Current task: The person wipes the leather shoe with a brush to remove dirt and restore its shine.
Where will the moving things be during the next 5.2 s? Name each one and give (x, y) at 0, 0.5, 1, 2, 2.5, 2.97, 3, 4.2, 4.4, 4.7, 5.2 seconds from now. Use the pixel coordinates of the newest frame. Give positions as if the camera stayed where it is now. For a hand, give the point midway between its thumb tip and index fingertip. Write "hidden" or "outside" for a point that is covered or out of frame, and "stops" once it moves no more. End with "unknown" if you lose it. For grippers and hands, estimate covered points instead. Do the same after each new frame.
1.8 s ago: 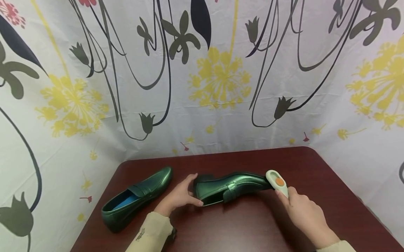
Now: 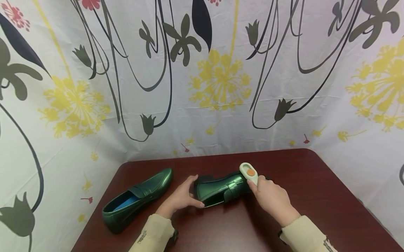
pale green shoe brush with orange button: (251, 174) (237, 176) (227, 181) (208, 188) (202, 196) (208, 192) (209, 192) (235, 184) (237, 184) (244, 184) (261, 187)
right hand: (259, 186) (246, 188) (236, 193) (218, 198) (213, 206) (219, 202) (219, 202) (244, 194) (246, 193) (253, 195) (270, 199)

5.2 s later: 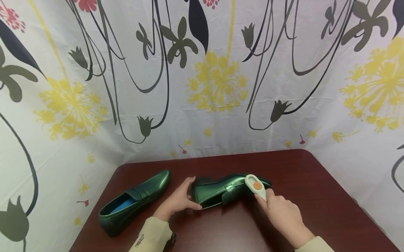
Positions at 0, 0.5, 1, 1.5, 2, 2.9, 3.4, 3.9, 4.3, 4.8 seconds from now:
pale green shoe brush with orange button: (258, 187) (270, 187) (267, 184) (253, 181) (239, 179) (216, 184) (207, 186) (200, 193) (202, 197) (208, 193)
right hand: (267, 199) (279, 200) (274, 196) (261, 192) (248, 188) (226, 194) (217, 194) (210, 201) (211, 207) (218, 203)

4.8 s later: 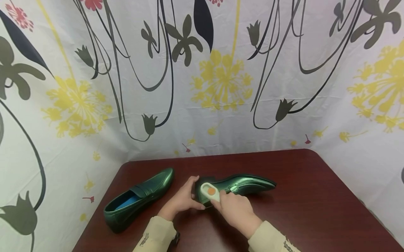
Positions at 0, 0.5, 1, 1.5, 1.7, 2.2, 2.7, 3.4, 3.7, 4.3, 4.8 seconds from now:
pale green shoe brush with orange button: (211, 192) (223, 187) (229, 186) (242, 182) (251, 181) (267, 182) (276, 184) (285, 188) (282, 185) (274, 183) (257, 178)
right hand: (221, 202) (233, 196) (239, 197) (252, 192) (260, 191) (276, 193) (284, 196) (293, 200) (289, 196) (281, 194) (264, 189)

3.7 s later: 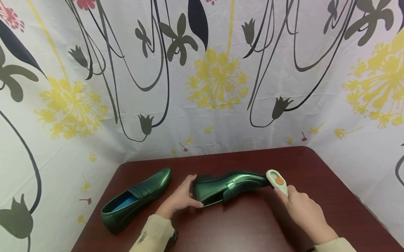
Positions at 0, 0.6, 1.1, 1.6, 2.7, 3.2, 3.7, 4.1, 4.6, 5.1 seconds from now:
pale green shoe brush with orange button: (279, 182) (271, 180) (254, 176) (234, 175) (210, 182) (200, 191) (205, 191) (218, 185) (241, 180) (264, 180)
right hand: (286, 193) (278, 191) (261, 187) (243, 183) (219, 190) (210, 199) (215, 200) (228, 195) (250, 190) (272, 191)

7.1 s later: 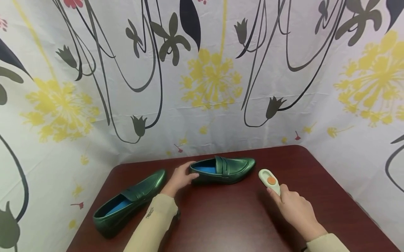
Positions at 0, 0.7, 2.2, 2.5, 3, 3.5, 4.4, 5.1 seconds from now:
pale green shoe brush with orange button: (271, 182) (269, 181) (263, 187) (261, 188) (254, 189) (248, 190) (246, 189) (240, 190)
shiny green leather loafer: (129, 202) (129, 202) (129, 202) (129, 202) (131, 203) (131, 201) (172, 200) (212, 193)
left hand: (201, 168) (207, 160) (155, 195) (141, 198) (116, 207) (111, 217) (145, 200) (185, 185)
right hand: (279, 194) (277, 193) (271, 198) (268, 199) (261, 200) (255, 201) (253, 200) (247, 201)

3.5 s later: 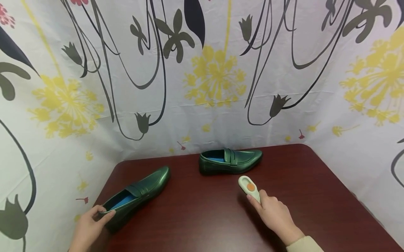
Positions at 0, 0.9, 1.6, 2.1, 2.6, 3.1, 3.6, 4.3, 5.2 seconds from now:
pale green shoe brush with orange button: (251, 188) (249, 187) (243, 187) (241, 186) (229, 188) (218, 188) (207, 186) (203, 186) (221, 184)
shiny green leather loafer: (134, 197) (175, 196) (215, 190) (225, 186) (233, 181) stops
left hand: (115, 212) (148, 196) (187, 182) (200, 175) (205, 170) (205, 171) (206, 181) stops
right hand: (258, 199) (256, 198) (250, 199) (247, 196) (237, 200) (226, 199) (216, 195) (212, 195) (230, 195)

